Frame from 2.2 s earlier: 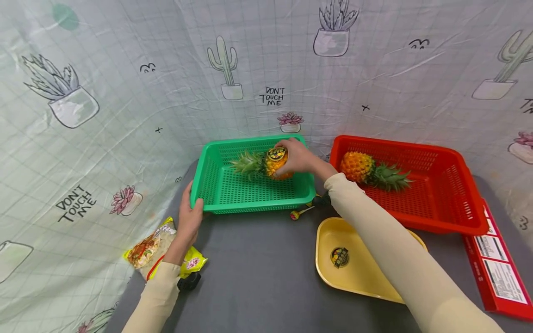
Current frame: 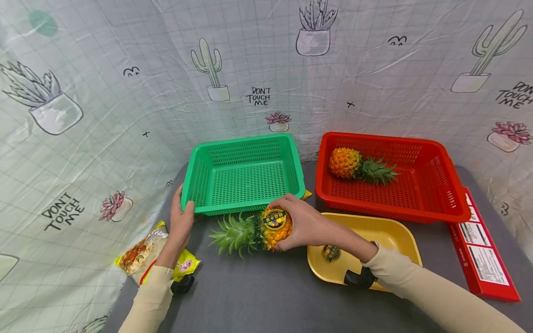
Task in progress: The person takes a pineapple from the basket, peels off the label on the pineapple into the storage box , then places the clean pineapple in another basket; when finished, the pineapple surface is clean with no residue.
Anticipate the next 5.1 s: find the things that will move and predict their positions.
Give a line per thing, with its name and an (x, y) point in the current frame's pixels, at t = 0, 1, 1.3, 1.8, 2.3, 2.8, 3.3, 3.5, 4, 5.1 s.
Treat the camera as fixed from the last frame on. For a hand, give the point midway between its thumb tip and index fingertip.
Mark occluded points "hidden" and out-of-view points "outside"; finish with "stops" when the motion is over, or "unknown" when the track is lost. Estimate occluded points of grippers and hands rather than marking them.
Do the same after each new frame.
small pineapple with green crown: (263, 230) (262, 245) (261, 245) (261, 245) (261, 246) (262, 246) (262, 245) (262, 245) stops
round black and yellow label: (275, 218) (272, 234) stops
left hand: (184, 191) (184, 191) (181, 190) (194, 196) (245, 230) (260, 242) (265, 247) stops
right hand: (269, 228) (267, 243) (267, 244) (266, 244) (266, 244) (268, 244) (269, 244) (269, 244) (269, 242) (273, 232)

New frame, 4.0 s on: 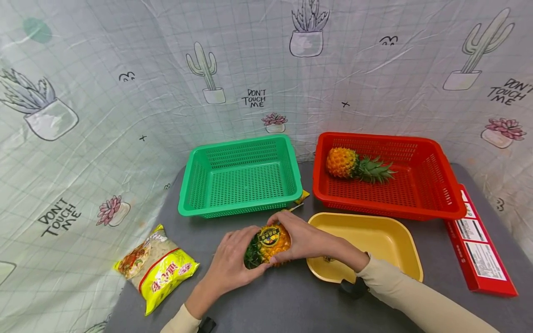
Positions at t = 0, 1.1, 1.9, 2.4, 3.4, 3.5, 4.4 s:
round black and yellow label: (269, 237) (269, 237) (283, 233) (307, 231) (334, 246) (337, 246) (344, 250)
right hand: (267, 243) (271, 233) (285, 227) (309, 227) (338, 241) (339, 242) (347, 247)

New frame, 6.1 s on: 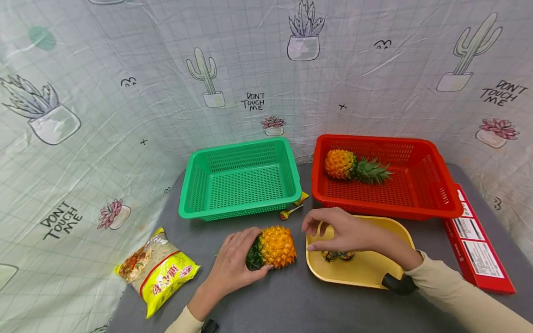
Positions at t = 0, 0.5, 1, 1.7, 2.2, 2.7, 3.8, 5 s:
left hand: (265, 249) (265, 249) (266, 250) (265, 250) (255, 245) (204, 207) (192, 201) (190, 204)
right hand: (304, 242) (270, 241) (263, 243) (262, 245) (263, 248) (263, 248) (264, 249) (271, 243)

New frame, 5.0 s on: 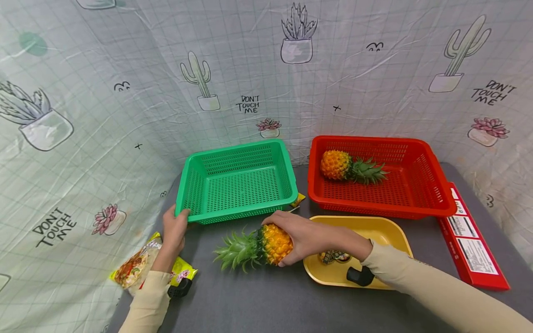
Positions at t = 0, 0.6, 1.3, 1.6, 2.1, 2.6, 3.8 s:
small pineapple with green crown: (265, 245) (291, 227) (335, 181) (350, 170) (359, 167) (363, 172) (366, 189)
right hand: (268, 245) (296, 227) (339, 184) (354, 172) (362, 167) (367, 172) (369, 189)

